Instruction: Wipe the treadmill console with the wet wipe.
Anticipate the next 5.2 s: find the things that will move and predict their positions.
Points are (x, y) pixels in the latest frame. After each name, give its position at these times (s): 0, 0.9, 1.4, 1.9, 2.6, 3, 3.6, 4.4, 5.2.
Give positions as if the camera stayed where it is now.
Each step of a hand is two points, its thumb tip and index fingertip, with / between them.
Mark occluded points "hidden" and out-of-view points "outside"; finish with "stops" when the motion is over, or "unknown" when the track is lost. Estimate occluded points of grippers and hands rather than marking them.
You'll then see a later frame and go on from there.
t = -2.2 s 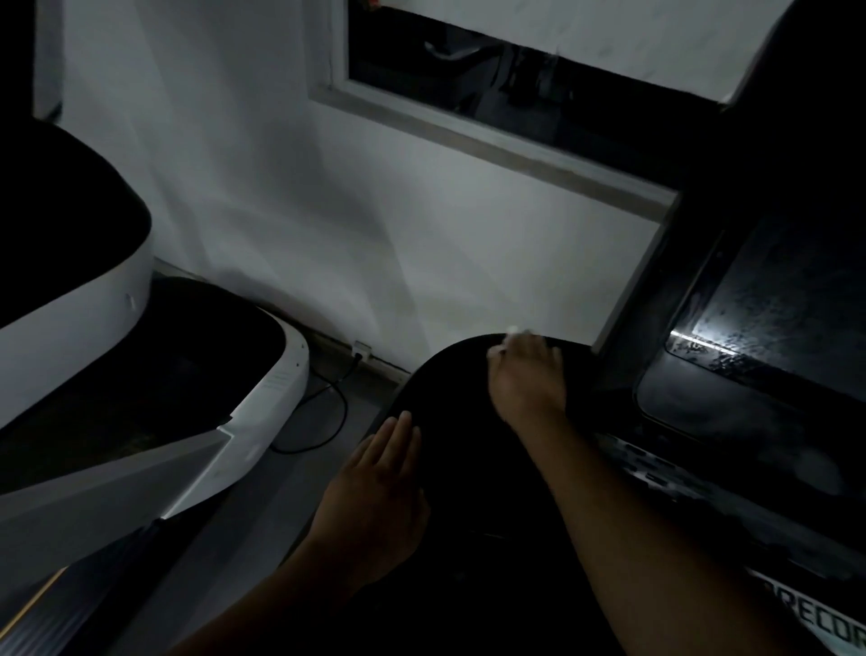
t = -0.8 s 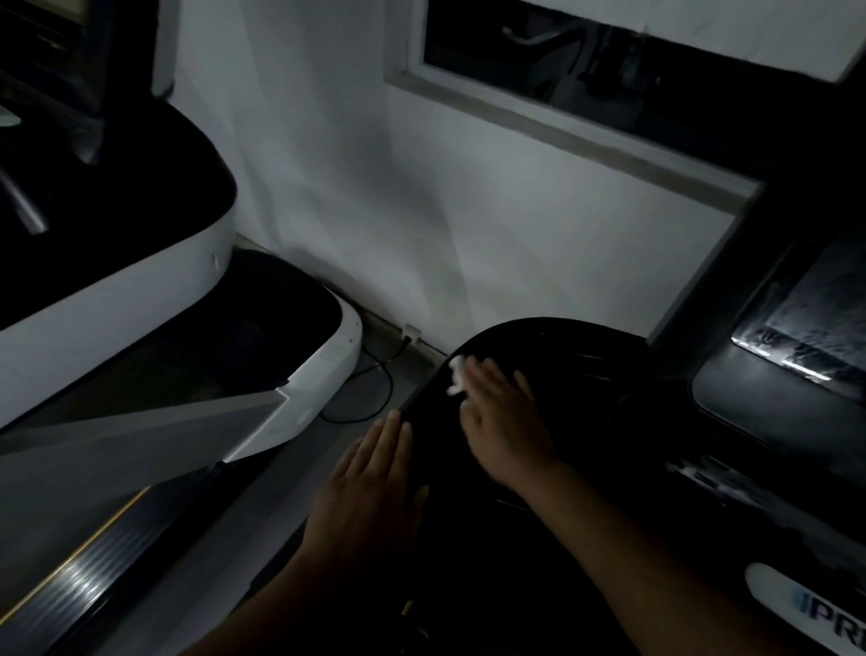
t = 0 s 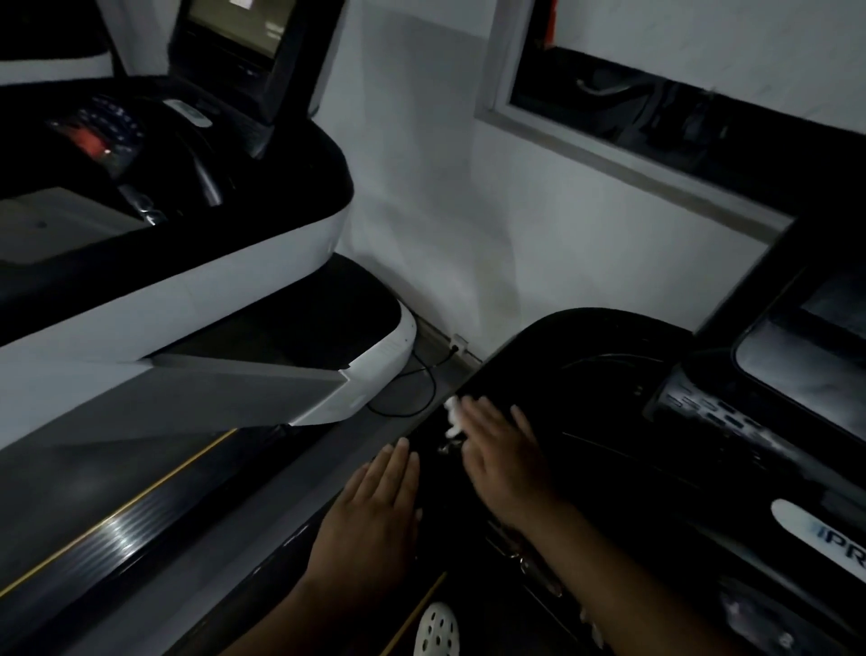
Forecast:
white wet wipe: (453, 415) (415, 479) (353, 523) (355, 542) (544, 574) (562, 589) (601, 595) (475, 507) (514, 548)
left hand: (412, 514)/(403, 470) (382, 553)/(374, 495) (325, 602)/(280, 561) (325, 603)/(285, 572) outside/(475, 596) outside/(512, 573) outside/(500, 591) outside/(448, 556) (471, 625)/(471, 531)
right hand: (470, 440)/(458, 398) (417, 532)/(425, 470) (364, 569)/(364, 511) (377, 605)/(358, 534) (544, 579)/(542, 592) (573, 633)/(586, 623) outside/(604, 644) (466, 592)/(465, 507) outside/(516, 572)

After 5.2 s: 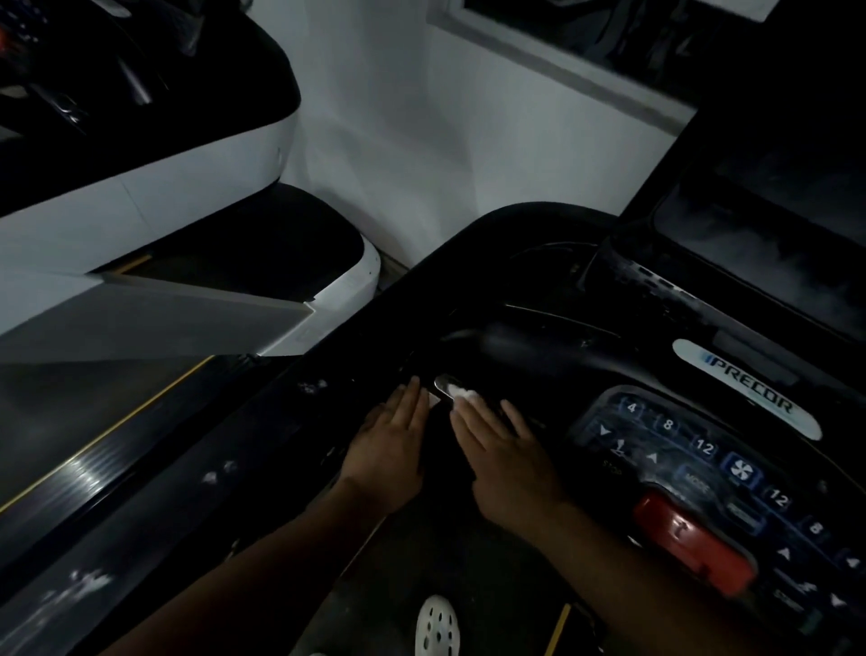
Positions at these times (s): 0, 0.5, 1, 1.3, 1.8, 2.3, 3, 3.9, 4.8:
white wet wipe: (461, 394) (501, 402) (359, 353) (326, 361) (250, 426) (254, 408) (227, 426) (6, 650) (85, 568)
left hand: (426, 452)/(424, 381) (434, 459)/(428, 381) (332, 489)/(318, 412) (278, 556)/(240, 453) (292, 537)/(237, 447) (211, 625)/(143, 541) (158, 646)/(78, 572) outside outside
right hand: (485, 485)/(463, 412) (495, 501)/(491, 426) (362, 379)/(358, 359) (328, 421)/(333, 369) (274, 488)/(267, 428) (268, 466)/(267, 413) (228, 483)/(233, 420) outside (142, 577)/(86, 577)

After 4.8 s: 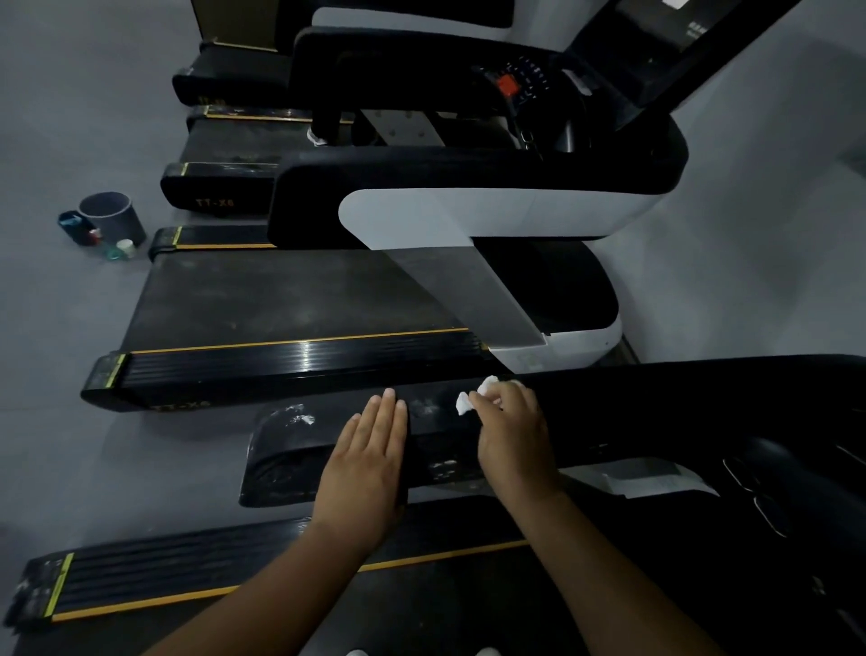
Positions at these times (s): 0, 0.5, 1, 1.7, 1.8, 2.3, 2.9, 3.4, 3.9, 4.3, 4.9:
white wet wipe: (476, 395) (438, 414) (475, 377) (441, 390) (393, 413) (373, 407) (295, 412) (248, 447) (232, 436) (252, 426) (244, 425)
left hand: (393, 508)/(391, 414) (391, 504)/(392, 414) (396, 505)/(393, 414) (354, 523)/(348, 426) (350, 522)/(347, 427) (309, 531)/(288, 435) (271, 542)/(247, 458) (258, 551)/(227, 477) (218, 547)/(191, 474) (243, 483)/(222, 408) (300, 450)/(259, 412)
right hand: (494, 424)/(476, 400) (424, 455)/(428, 408) (458, 401)/(476, 372) (418, 423)/(437, 383) (379, 464)/(392, 412) (362, 457)/(374, 409) (284, 458)/(299, 406) (243, 498)/(245, 452) (224, 448)/(247, 423) (256, 461)/(237, 395) (308, 463)/(304, 396)

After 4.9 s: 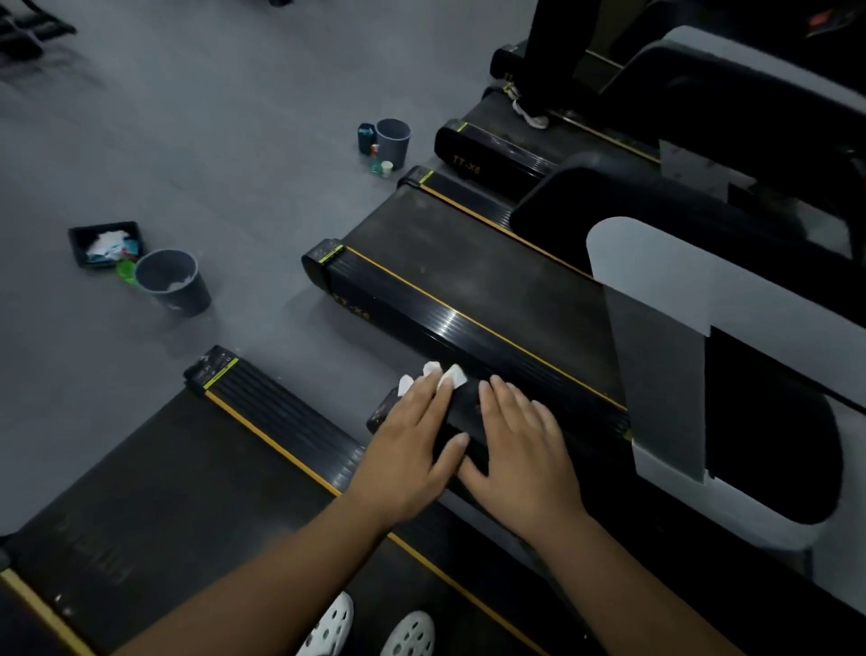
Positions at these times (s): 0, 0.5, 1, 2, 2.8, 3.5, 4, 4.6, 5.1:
white wet wipe: (433, 377) (397, 381) (375, 392) (443, 360) (648, 481) (505, 424) (550, 444) (566, 510) (475, 465)
left hand: (465, 434)/(448, 373) (401, 391)/(407, 372) (371, 412)/(388, 393) (439, 408)/(454, 366) (595, 546)/(651, 509) (430, 450)/(499, 440) (477, 463)/(539, 474) (479, 444)/(517, 490) (492, 433)/(534, 453)
right hand: (460, 449)/(487, 385) (422, 428)/(435, 367) (413, 421)/(418, 388) (447, 446)/(484, 380) (572, 562)/(651, 510) (483, 548)/(538, 484) (504, 455)/(568, 443) (490, 478)/(565, 515) (427, 420)/(478, 459)

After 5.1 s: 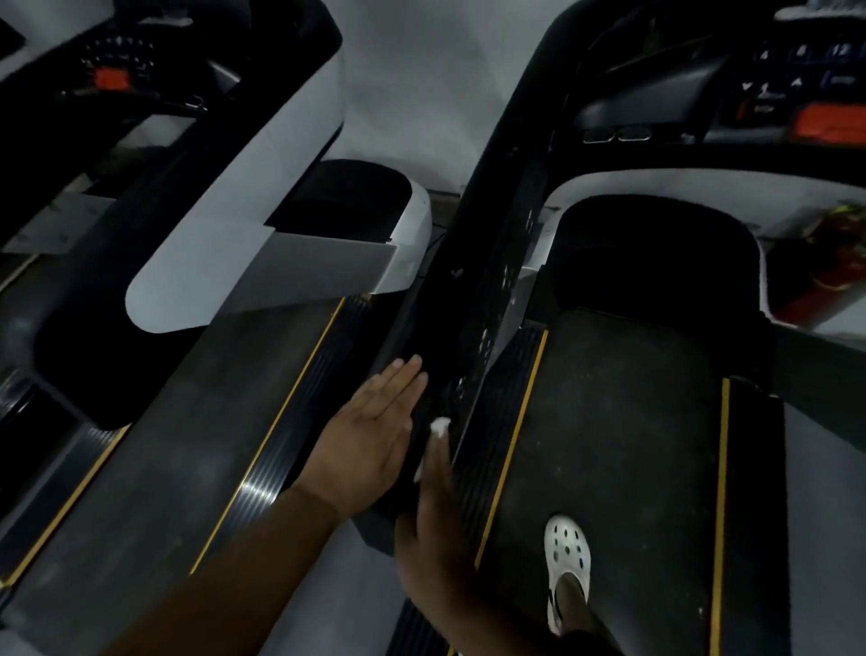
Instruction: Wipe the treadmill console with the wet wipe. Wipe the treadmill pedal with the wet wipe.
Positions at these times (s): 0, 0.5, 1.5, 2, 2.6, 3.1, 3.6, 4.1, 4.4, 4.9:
white wet wipe: (440, 429) (384, 382) (437, 249) (362, 361) outside hidden hidden hidden hidden outside
left hand: (406, 416)/(417, 373) (361, 458)/(353, 411) (432, 349)/(411, 315) (366, 380)/(309, 368) outside unknown
right hand: (404, 491)/(433, 427) (408, 447)/(404, 401) (483, 284)/(446, 265) (376, 340)/(363, 356) outside unknown

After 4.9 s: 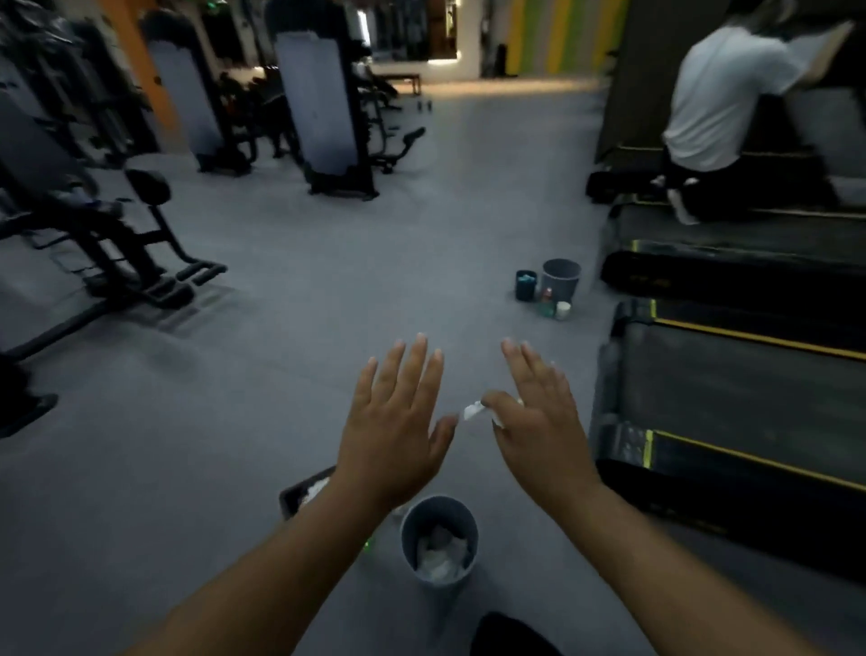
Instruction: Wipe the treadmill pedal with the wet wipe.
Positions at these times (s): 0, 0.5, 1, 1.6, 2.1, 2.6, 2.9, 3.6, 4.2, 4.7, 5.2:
white wet wipe: (476, 411) (707, 372) outside outside outside outside outside outside outside outside outside
left hand: (451, 415)/(432, 358) (701, 360)/(700, 316) outside outside outside outside outside outside outside outside outside
right hand: (502, 424)/(489, 414) (720, 383)/(715, 379) outside outside outside outside outside outside outside outside outside

